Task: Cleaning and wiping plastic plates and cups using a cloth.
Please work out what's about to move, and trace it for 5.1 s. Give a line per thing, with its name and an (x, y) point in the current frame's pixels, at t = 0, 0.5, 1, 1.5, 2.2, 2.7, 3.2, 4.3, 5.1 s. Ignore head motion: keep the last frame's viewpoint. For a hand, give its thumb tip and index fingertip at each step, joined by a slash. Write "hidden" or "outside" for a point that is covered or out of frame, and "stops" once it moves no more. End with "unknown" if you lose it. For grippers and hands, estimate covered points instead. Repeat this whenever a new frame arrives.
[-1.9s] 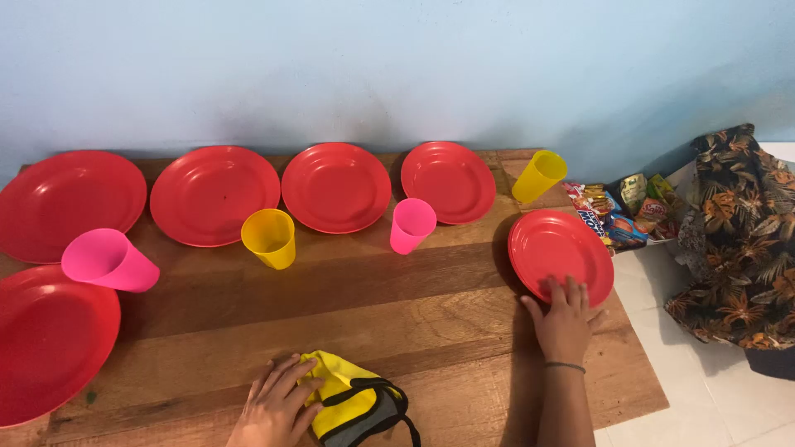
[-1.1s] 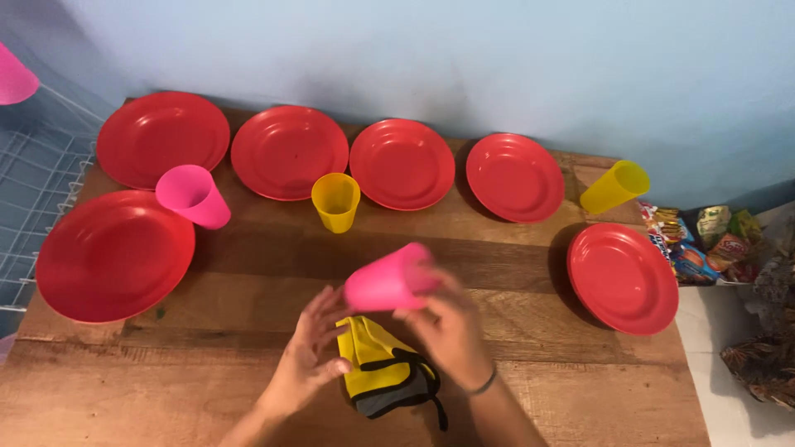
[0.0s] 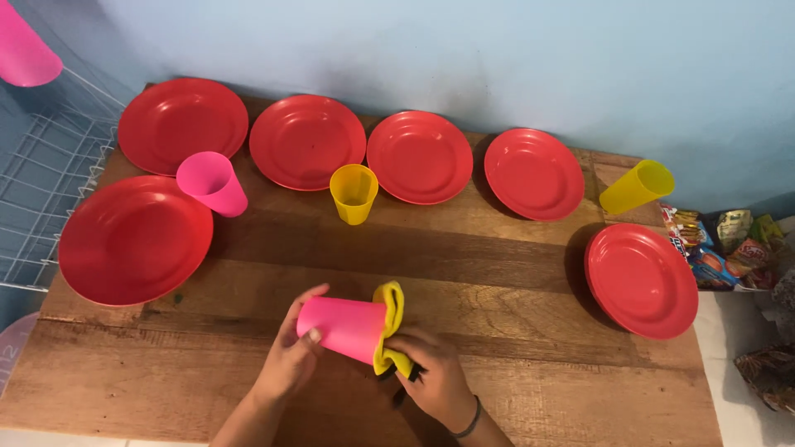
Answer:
pink plastic cup: (343, 328) (344, 325) (363, 330) (359, 327) (356, 318) (364, 326) (350, 327) (365, 320) (373, 317)
yellow and grey cloth: (393, 333) (388, 349) (395, 355) (388, 358) (385, 352) (376, 377) hidden hidden hidden
left hand: (321, 332)/(324, 291) (316, 309)/(333, 276) (341, 310)/(355, 279) (332, 296)/(354, 277) (319, 291)/(348, 268) (333, 301)/(354, 277) (308, 304)/(347, 280) (352, 311)/(347, 273) (367, 302)/(359, 266)
right hand: (394, 357)/(388, 336) (377, 394)/(383, 357) (387, 374)/(382, 358) (365, 401)/(359, 360) (369, 395)/(368, 358) (380, 381)/(373, 350) (347, 366)/(338, 349) (369, 330)/(368, 313) (369, 340)/(372, 325)

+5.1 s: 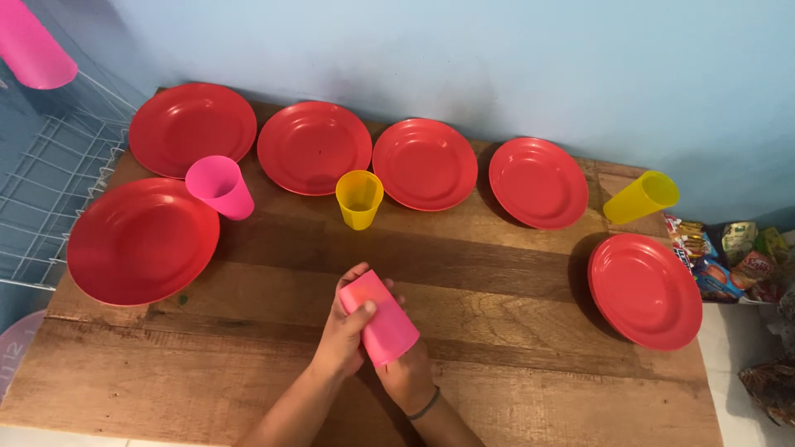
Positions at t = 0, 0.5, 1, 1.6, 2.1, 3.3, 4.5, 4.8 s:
pink plastic cup: (379, 318) (384, 318) (368, 307) (361, 314) (371, 316) (341, 305) (366, 355) (366, 341)
yellow and grey cloth: hidden hidden (388, 355) (408, 351) (412, 354) (383, 344) (390, 381) (409, 371)
left hand: (373, 303)/(366, 267) (384, 311)/(369, 271) (362, 298)/(347, 258) (353, 318)/(334, 254) (364, 319)/(349, 266) (335, 313)/(313, 270) (352, 316)/(379, 324) (362, 360)/(351, 318)
right hand: (375, 342)/(378, 326) (378, 340)/(383, 329) (377, 347)/(374, 334) (408, 345)/(394, 331) (405, 343)/(403, 324) (368, 382)/(388, 351) (372, 395)/(371, 389) (374, 382)/(419, 322)

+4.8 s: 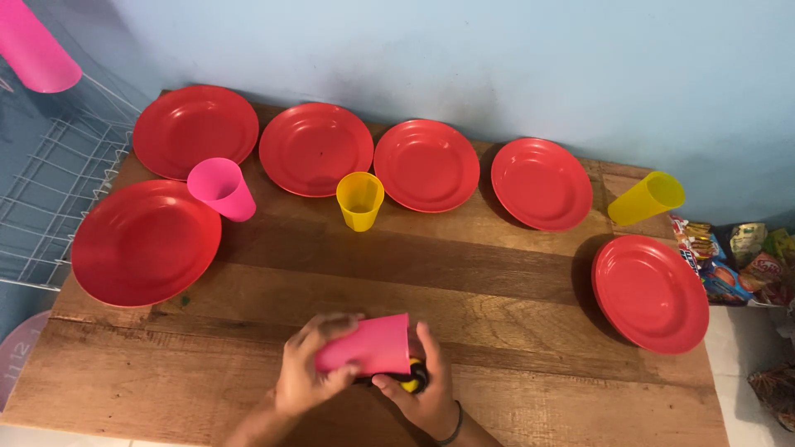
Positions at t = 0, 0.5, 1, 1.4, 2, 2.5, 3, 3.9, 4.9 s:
pink plastic cup: (366, 346) (374, 339) (376, 336) (374, 334) (381, 330) (378, 335) (387, 334) (371, 325) (368, 378)
yellow and grey cloth: (410, 377) (407, 350) (403, 371) (404, 349) (416, 367) (414, 346) (417, 371) (403, 372) (393, 338)
left hand: (362, 366)/(352, 323) (363, 382)/(377, 340) (360, 313)/(365, 313) (378, 360)/(375, 342) (373, 321)/(371, 303) (372, 372)/(381, 357) (378, 318)/(389, 320) (369, 334)/(353, 286) (369, 364)/(387, 326)
right hand: (375, 388)/(420, 328) (393, 342)/(412, 295) (369, 371)/(397, 334) (398, 319)/(410, 281) (385, 363)/(417, 331) (403, 315)/(413, 277) (387, 360)/(411, 329) (408, 339)/(417, 292) (360, 380)/(384, 318)

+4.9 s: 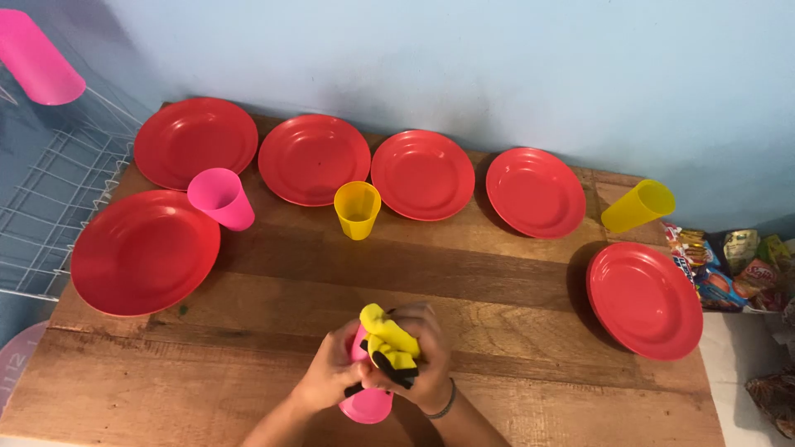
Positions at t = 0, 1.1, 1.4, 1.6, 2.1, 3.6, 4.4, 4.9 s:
pink plastic cup: (365, 385) (347, 331) (349, 318) (356, 338) (343, 316) (483, 316) (671, 193) (663, 198)
yellow and grey cloth: (389, 344) (374, 359) (360, 369) (383, 332) (374, 342) (426, 370) (422, 366) (421, 364)
left hand: (366, 370)/(383, 333) (337, 316)/(349, 280) (333, 314)/(338, 280) (349, 321)/(350, 285) (329, 317)/(329, 269) (392, 324)/(414, 311) unknown
right hand: (357, 385)/(380, 324) (369, 368)/(375, 331) (353, 383)/(353, 344) (376, 350)/(379, 311) (372, 363)/(370, 322) (475, 337)/(519, 299) (662, 192)/(743, 170) (627, 202)/(712, 175)

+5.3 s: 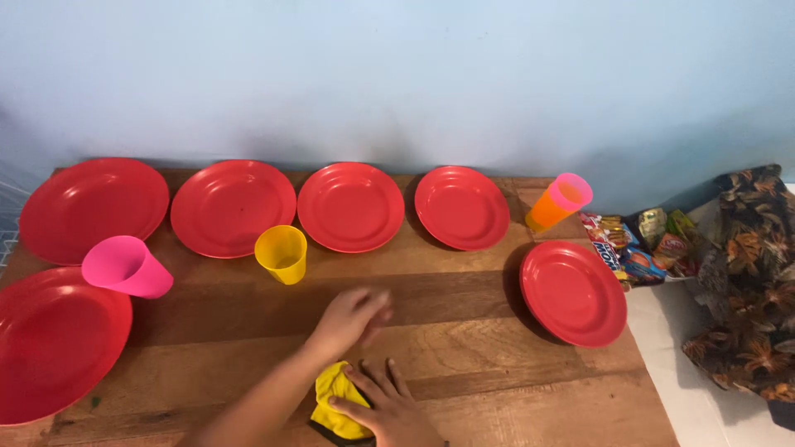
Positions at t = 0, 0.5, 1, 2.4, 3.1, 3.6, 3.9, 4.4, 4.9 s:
yellow and grey cloth: (340, 404) (383, 402) (427, 399) (281, 374) (318, 305) (303, 393) (338, 341) (292, 417) (278, 381)
red plastic plate: (462, 207) (464, 209) (364, 355) (335, 355) (329, 377) (314, 356) (306, 376) (306, 361) (333, 361)
left hand: (383, 298)/(385, 311) (446, 223)/(445, 224) (313, 362)/(320, 330) (245, 380)/(292, 359) (244, 382)/(292, 358) (227, 367)/(271, 348) (220, 374)/(261, 358) (207, 357)/(260, 344) (246, 352)/(292, 343)
right hand: (351, 434)/(331, 401) (352, 420)/(351, 402) (446, 415)/(438, 385) (274, 433)/(264, 382) (320, 343)/(308, 305) outside/(296, 399) (325, 390)/(329, 332) outside/(276, 428) (272, 439)/(269, 386)

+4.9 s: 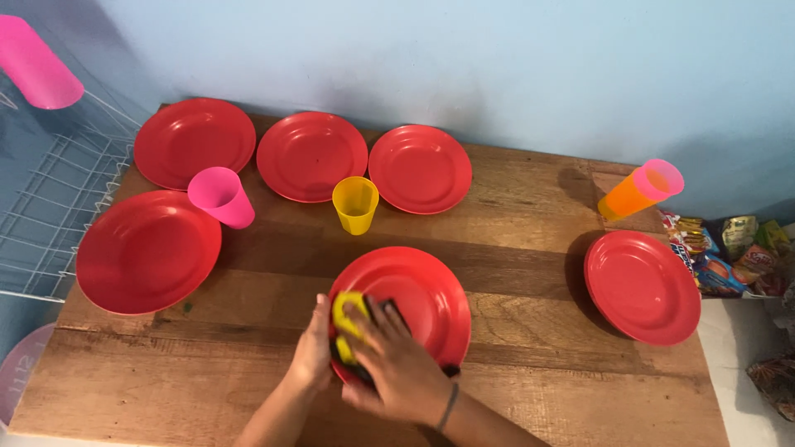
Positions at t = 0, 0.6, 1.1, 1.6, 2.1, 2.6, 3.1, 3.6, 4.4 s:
yellow and grey cloth: (354, 327) (502, 334) (374, 363) (424, 263) (353, 357) (417, 275) (434, 310) (414, 294) (423, 293)
red plastic plate: (399, 319) (399, 331) (394, 311) (384, 318) (395, 306) (378, 344) (341, 358) (624, 293) (644, 284)
left hand: (319, 298)/(358, 297) (307, 329)/(330, 289) (326, 319)/(366, 312) (325, 341)/(357, 333) (314, 324)/(349, 314) (322, 356)/(337, 353) (298, 350)/(301, 354) (605, 333)/(646, 325) (649, 348)/(663, 314)
right hand: (346, 377)/(346, 329) (472, 363)/(477, 342) (358, 409)/(360, 360) (432, 264)/(426, 243) (342, 395)/(345, 358) (424, 281)/(425, 257) (435, 312)/(421, 305) (426, 319)/(416, 315) (443, 308)/(429, 298)

